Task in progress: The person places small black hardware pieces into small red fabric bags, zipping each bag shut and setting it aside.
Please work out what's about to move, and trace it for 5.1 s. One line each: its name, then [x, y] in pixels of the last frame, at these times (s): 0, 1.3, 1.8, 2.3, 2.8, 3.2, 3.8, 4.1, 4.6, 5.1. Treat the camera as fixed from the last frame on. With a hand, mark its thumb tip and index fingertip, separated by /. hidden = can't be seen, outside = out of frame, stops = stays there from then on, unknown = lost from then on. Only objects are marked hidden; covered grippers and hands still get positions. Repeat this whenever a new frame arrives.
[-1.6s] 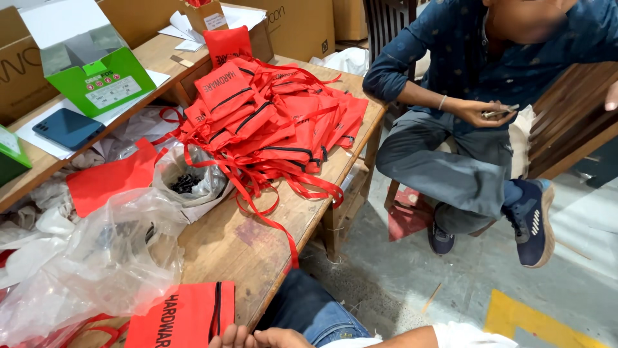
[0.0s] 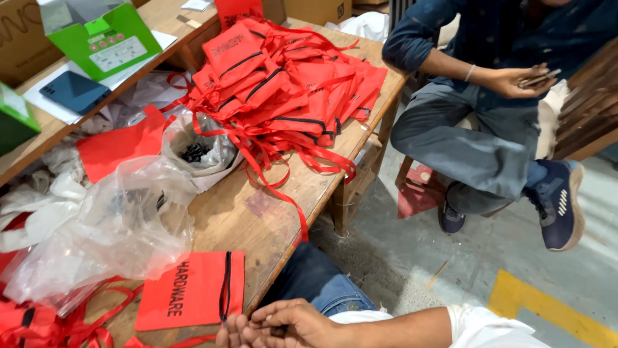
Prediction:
handful of small black screws: hidden hidden hidden [292, 328] [271, 339] [264, 346] [264, 341] [272, 334] [266, 335] [260, 346]

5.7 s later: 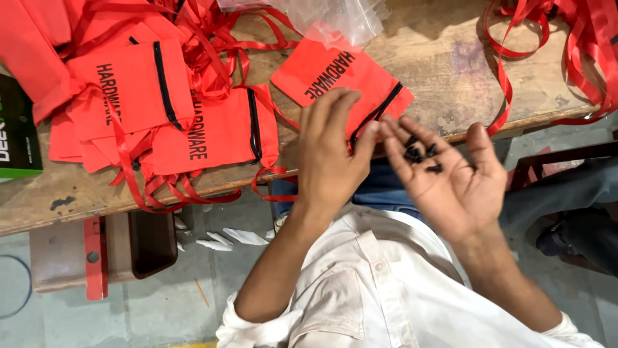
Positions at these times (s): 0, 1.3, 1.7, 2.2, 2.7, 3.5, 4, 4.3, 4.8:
red HARDWARE zip bag: [341, 85] [352, 89] [336, 92] [351, 100] [342, 88] [359, 103] [451, 90] outside hidden
handful of small black screws: [420, 155] [359, 114] hidden hidden hidden hidden hidden hidden hidden
left hand: [366, 120]/[351, 92] [334, 104]/[329, 102] [341, 114]/[337, 109] [335, 152]/[326, 131] [336, 155]/[329, 150] [325, 155]/[325, 150] unknown
right hand: [481, 121]/[404, 121] [419, 51]/[337, 69] [398, 52]/[334, 66] [382, 156]/[366, 138] [346, 162]/[342, 148] [426, 96]/[437, 88] [509, 81]/[550, 31] outside [503, 14]/[490, 2]

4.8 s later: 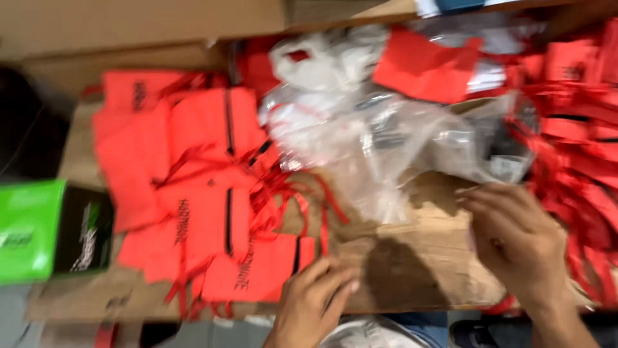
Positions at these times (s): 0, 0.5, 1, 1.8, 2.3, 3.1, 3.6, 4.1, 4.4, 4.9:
red HARDWARE zip bag: [259, 269] [287, 244] [355, 233] [366, 221] [359, 222] [356, 221] [355, 219] [357, 222] stops
left hand: [352, 286]/[354, 273] [323, 258]/[316, 252] [370, 258]/[364, 251] [388, 241]/[383, 239] [385, 240]/[379, 240] [378, 241]/[375, 236] [375, 235]/[372, 231] [377, 242]/[374, 239] [378, 245]/[376, 242] [381, 248]/[377, 242]
right hand: [480, 205]/[469, 198] [429, 237]/[418, 228] [403, 262]/[434, 208] [425, 146]/[418, 128] [420, 159]/[423, 142] [420, 238]/[422, 232] [447, 231]/[449, 221] [509, 157]/[512, 154] [521, 154]/[514, 151] [512, 142]/[518, 130]

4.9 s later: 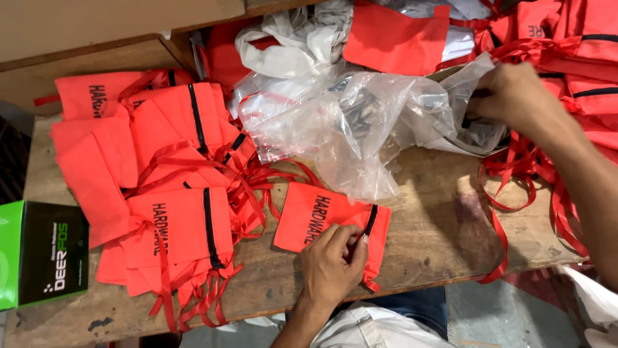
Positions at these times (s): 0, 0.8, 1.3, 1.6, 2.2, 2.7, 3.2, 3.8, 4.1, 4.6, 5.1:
red HARDWARE zip bag: [331, 224] [340, 212] stops
handful of small black screws: hidden [399, 228] [400, 232] [399, 235] [403, 233] [395, 234] [402, 235] [411, 221] [419, 226] [429, 227] [392, 241]
left hand: [362, 240]/[358, 235] [374, 209]/[407, 198] [379, 216]/[408, 193] [379, 227]/[405, 194] [377, 225]/[410, 194] [372, 226]/[402, 195] [390, 218]/[410, 200] [344, 226]/[349, 197] [341, 231]/[357, 196] [321, 219]/[367, 193] [377, 244]/[382, 192]
right hand: [471, 110]/[474, 97] [428, 229]/[411, 210] [490, 211]/[450, 195] [501, 202]/[453, 197] [462, 229]/[450, 217] [563, 127]/[557, 110] [457, 215]/[449, 200] [469, 193]/[399, 185] [490, 203]/[408, 188] [505, 212]/[422, 189] [420, 228]/[386, 220]

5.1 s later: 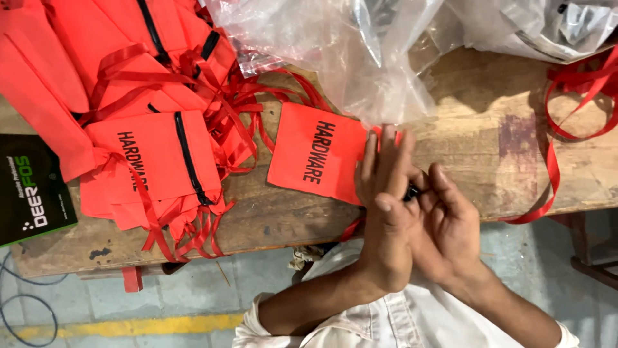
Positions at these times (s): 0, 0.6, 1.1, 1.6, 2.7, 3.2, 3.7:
red HARDWARE zip bag: [326, 155] [337, 159] [346, 153] [319, 156] [352, 156] [352, 149] [337, 162]
handful of small black screws: [412, 192] [428, 188] [377, 183] hidden hidden hidden hidden
left hand: [390, 206]/[401, 133] [372, 181]/[360, 181] [362, 178]/[353, 180] [336, 184]/[323, 186] [380, 233]/[382, 226] [375, 260]/[375, 259] [388, 217]/[381, 202]
right hand: [448, 173]/[406, 164] [485, 145]/[409, 161] [419, 116]/[356, 155] [387, 120]/[318, 151] [403, 204]/[389, 196] [398, 227]/[378, 205] [405, 190]/[400, 186]

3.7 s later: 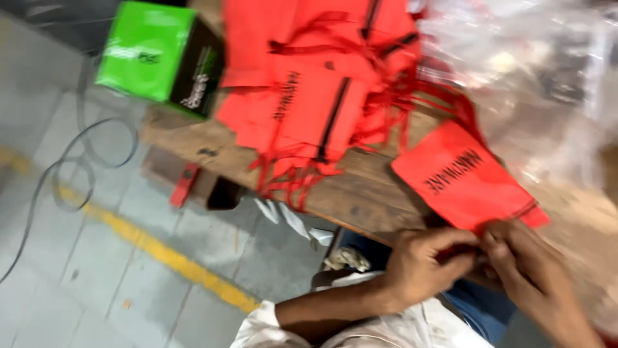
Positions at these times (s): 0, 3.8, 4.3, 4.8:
red HARDWARE zip bag: [311, 104] [396, 205] [432, 218] [430, 215]
left hand: [475, 254]/[475, 238] [442, 249]/[434, 239] [474, 271]/[473, 258] [471, 271]/[469, 256]
right hand: [493, 245]/[487, 239] outside [569, 147]/[562, 129] [582, 123]/[578, 106]

